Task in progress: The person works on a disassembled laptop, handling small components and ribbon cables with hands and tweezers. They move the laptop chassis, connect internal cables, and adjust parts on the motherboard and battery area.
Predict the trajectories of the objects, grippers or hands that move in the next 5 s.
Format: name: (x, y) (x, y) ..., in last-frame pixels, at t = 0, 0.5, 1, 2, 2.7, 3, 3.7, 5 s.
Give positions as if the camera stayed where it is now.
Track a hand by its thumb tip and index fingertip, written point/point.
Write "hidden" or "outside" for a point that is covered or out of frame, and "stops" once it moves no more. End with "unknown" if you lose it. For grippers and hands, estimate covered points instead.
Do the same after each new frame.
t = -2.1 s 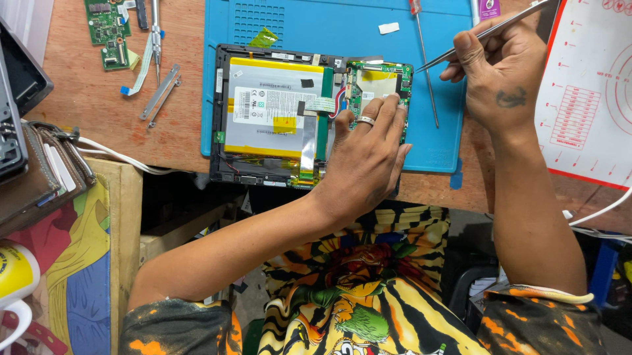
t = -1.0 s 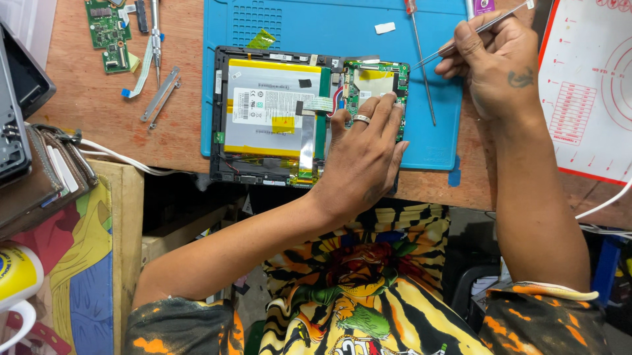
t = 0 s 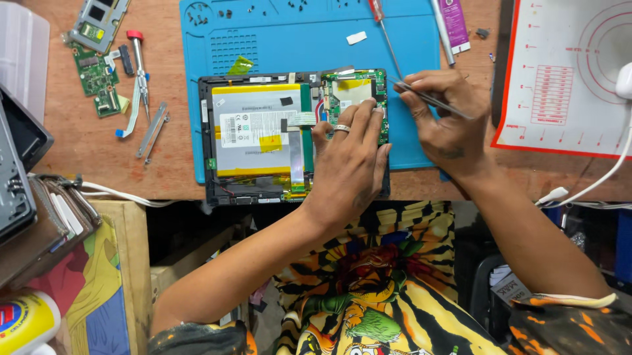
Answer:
metal tweezers: (433, 101) (435, 93) (435, 91) (435, 90) (430, 92) (433, 92) (430, 92) (437, 88)
left hand: (385, 148)/(377, 110) (384, 149)/(376, 111) (384, 147)/(375, 111) (386, 149)/(376, 113) (388, 147)/(378, 112) (389, 146)/(376, 112) (388, 147)/(378, 113) (391, 110)/(382, 66)
right hand: (405, 95)/(418, 86) (409, 86)/(419, 82) (407, 85)/(415, 83) (408, 84)/(415, 80) (406, 85)/(413, 83) (408, 84)/(417, 81) (406, 85)/(414, 82) (412, 81)/(420, 79)

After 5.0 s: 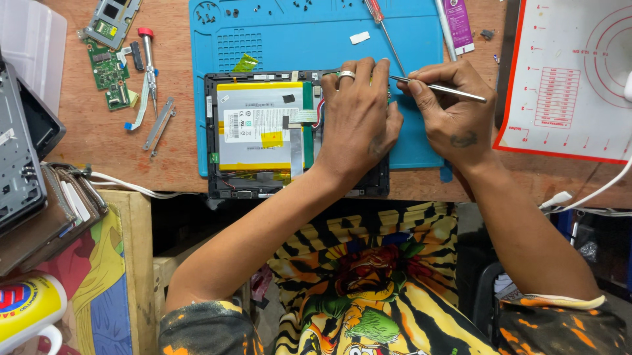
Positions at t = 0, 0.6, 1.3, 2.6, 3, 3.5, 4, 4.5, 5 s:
metal tweezers: (437, 88) (441, 87) (440, 88) (438, 90) (440, 90) (445, 60) (429, 56) (422, 51) (420, 54)
left hand: (391, 110)/(382, 66) (392, 110)/(380, 68) (390, 111)/(381, 74) (397, 130)/(386, 92) (392, 131)/(383, 96) (388, 140)/(380, 105) (394, 148)/(379, 105) stops
right hand: (413, 81)/(420, 79) (416, 80)/(423, 78) (413, 81)/(422, 78) (413, 83)/(420, 78) (415, 83)/(424, 78) (411, 61)/(421, 54) (444, 67)/(424, 51) (426, 51)/(411, 47) (427, 58)/(410, 54)

